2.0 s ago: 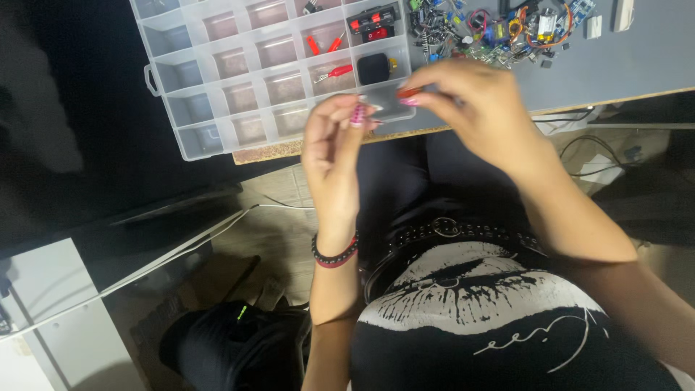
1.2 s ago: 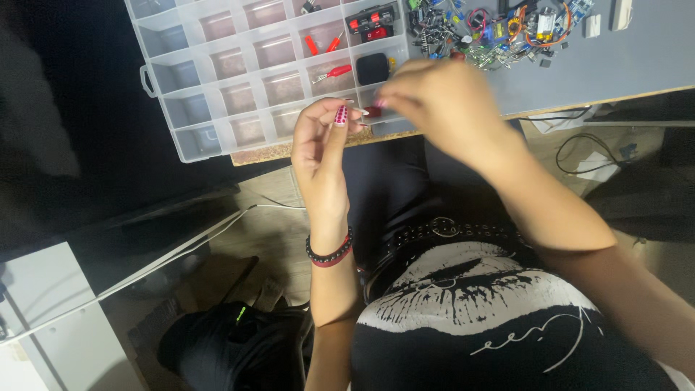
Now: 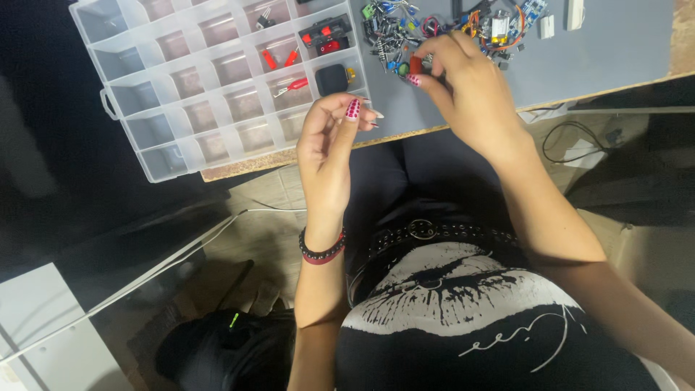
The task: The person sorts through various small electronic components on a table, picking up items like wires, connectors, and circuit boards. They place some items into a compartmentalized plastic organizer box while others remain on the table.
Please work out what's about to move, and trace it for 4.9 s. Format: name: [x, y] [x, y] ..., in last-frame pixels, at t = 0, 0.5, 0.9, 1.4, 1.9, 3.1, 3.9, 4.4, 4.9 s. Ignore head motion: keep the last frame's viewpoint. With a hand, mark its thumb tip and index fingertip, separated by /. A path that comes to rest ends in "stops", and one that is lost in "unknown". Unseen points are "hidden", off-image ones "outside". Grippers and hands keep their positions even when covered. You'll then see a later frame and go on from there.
red film capacitor: [416, 65] [402, 78] [395, 107] [405, 102] [398, 111] [401, 131] [388, 123] [393, 109] [390, 112]
left hand: [353, 111]/[357, 103] [377, 98]/[387, 72] [384, 108]/[404, 98] [365, 97]/[398, 93] [410, 122]/[405, 107] [392, 133]/[404, 121] [384, 124]/[396, 103] [387, 107]/[404, 90] [387, 114]/[401, 93]
right hand: [419, 77]/[419, 60] [404, 91]/[409, 58] [391, 129]/[397, 92] [395, 116]/[402, 89] [394, 119]/[383, 95] [389, 150]/[387, 117] [369, 145]/[373, 108] [375, 128]/[380, 87] [379, 135]/[380, 88]

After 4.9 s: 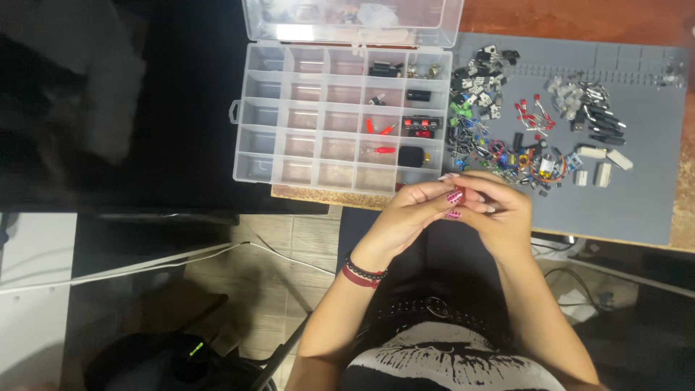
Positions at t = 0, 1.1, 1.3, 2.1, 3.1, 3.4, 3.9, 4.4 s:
red film capacitor: [460, 197] [458, 203] [458, 207] [517, 170] [454, 202] [471, 197] stops
left hand: [461, 196]/[474, 186] [465, 200]/[472, 190] [470, 221]/[478, 196] [440, 190]/[465, 185] [469, 204]/[477, 212] [464, 204]/[473, 188] [464, 196]/[473, 186] [459, 191]/[475, 189]
right hand: [443, 211]/[456, 178] [446, 212]/[451, 189] [450, 215]/[456, 198] [505, 171]/[519, 154] [446, 202]/[454, 190] [454, 198]/[474, 173] [459, 198]/[469, 180] [462, 201]/[478, 185]

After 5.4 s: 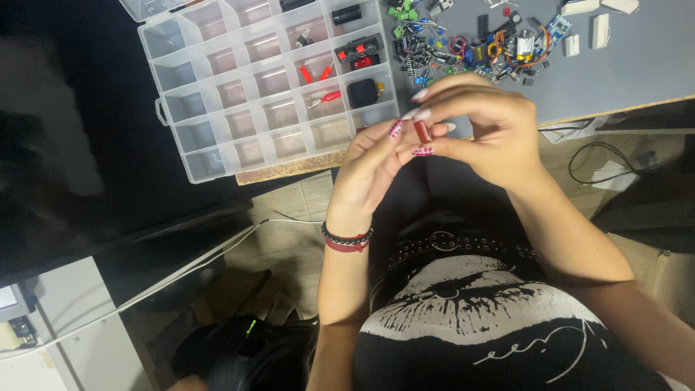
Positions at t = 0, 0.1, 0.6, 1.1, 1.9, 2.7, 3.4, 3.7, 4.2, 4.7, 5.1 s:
red film capacitor: [422, 131] [423, 135] [418, 134] [409, 119] hidden [362, 117] stops
green disc capacitor: [428, 82] [428, 82] [428, 82] [428, 82] [428, 82] [428, 82] [435, 83] [448, 72] [437, 65] [410, 76] [418, 84]
left hand: [401, 133]/[421, 116] [407, 143]/[419, 125] [416, 142]/[418, 121] [372, 122]/[394, 114] [293, 142]/[308, 154] [340, 124]/[353, 136] [367, 113]/[379, 127] [368, 107]/[380, 119] [403, 76]/[410, 80] [407, 88]/[415, 107] [419, 96]/[416, 108]
right hand: [414, 149]/[420, 115] [419, 152]/[423, 124] [414, 150]/[407, 128] [412, 126]/[403, 113] [369, 121]/[376, 129] [449, 89]/[461, 76] [432, 89]/[437, 80] [442, 76]/[441, 67] [435, 72]/[440, 63] [425, 79]/[423, 81] [432, 84]/[422, 101]

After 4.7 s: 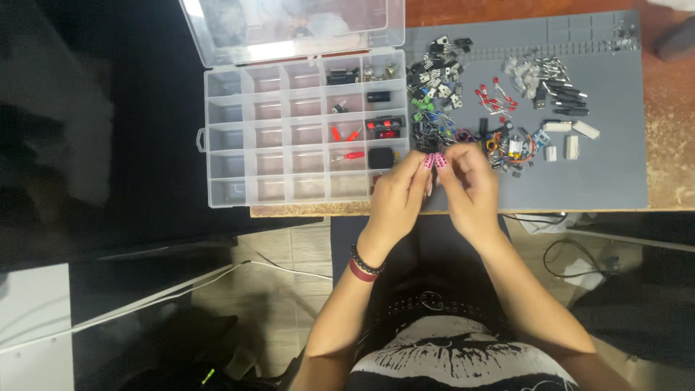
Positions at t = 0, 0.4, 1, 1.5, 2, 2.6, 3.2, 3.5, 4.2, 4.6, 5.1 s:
green disc capacitor: [434, 156] [438, 163] [446, 160] [448, 162] [451, 162] [453, 165] [451, 163] [452, 162] [412, 182] [396, 184] [378, 187]
left hand: [428, 164]/[431, 180] [435, 172]/[430, 181] [441, 172]/[445, 158] [441, 168]/[443, 162] [446, 169]/[453, 156] [443, 167]/[452, 157] [441, 165]/[451, 160] [444, 164]/[452, 159] [410, 178]/[419, 173] [325, 169]/[338, 168] [312, 171]/[326, 173]
right hand: [441, 160]/[439, 162] [443, 165]/[434, 177] [449, 156]/[441, 191] [453, 162]/[438, 193] [461, 162]/[444, 193] [464, 165]/[449, 196] [461, 163]/[444, 193] [466, 160]/[446, 190] [410, 186]/[414, 173] [443, 156]/[447, 158] [383, 190]/[381, 186]

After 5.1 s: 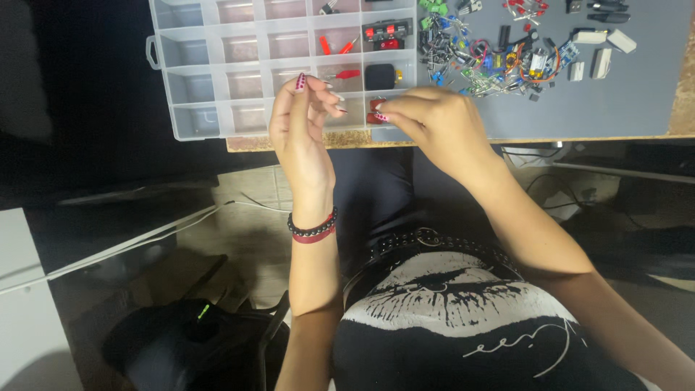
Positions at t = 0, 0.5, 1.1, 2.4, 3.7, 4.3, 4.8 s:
green disc capacitor: [379, 111] [397, 111] stops
small blue capacitor: [463, 92] [463, 92] [468, 91] hidden [462, 49] [452, 57] [433, 62]
left hand: [302, 86]/[319, 90] [326, 71]/[338, 78] [354, 58]/[367, 63] [432, 30]/[445, 26] [451, 69]/[458, 49] [430, 61]/[432, 57] [413, 71]/[432, 66]
right hand: [388, 114]/[385, 109] [512, 54]/[514, 50] [470, 95]/[476, 80] [514, 22]/[525, 9] [474, 50]/[464, 83] [471, 63]/[456, 82] [442, 66]/[440, 61]

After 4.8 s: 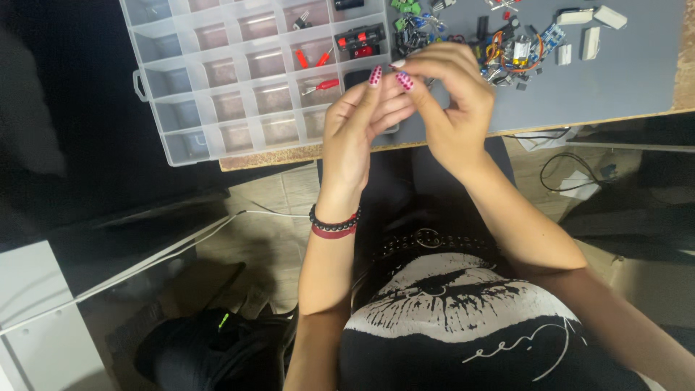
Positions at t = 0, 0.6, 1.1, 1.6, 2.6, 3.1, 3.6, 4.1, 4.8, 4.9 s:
small blue capacitor: [396, 71] [385, 109] [385, 109] [385, 109] [385, 109] hidden hidden hidden hidden hidden
tiny dark component with wire leads: hidden hidden hidden hidden [446, 51] [445, 47] [447, 50] [431, 43] [388, 76] [389, 78]
left hand: [376, 83]/[399, 74] [298, 89]/[326, 93] [327, 84]/[359, 92] [339, 76]/[369, 88] [369, 67]/[388, 59] [434, 69]/[443, 51] [439, 69]/[441, 52] [423, 59]/[426, 51] [389, 85]/[394, 77] [392, 88]/[395, 76]
right hand: [403, 76]/[401, 70] [390, 92]/[386, 95] [422, 97]/[429, 75] [428, 84]/[431, 81] [454, 55]/[450, 43] [446, 61]/[446, 41] [450, 65]/[453, 26] [437, 63]/[450, 25] [401, 79]/[393, 64] [401, 80]/[393, 69]

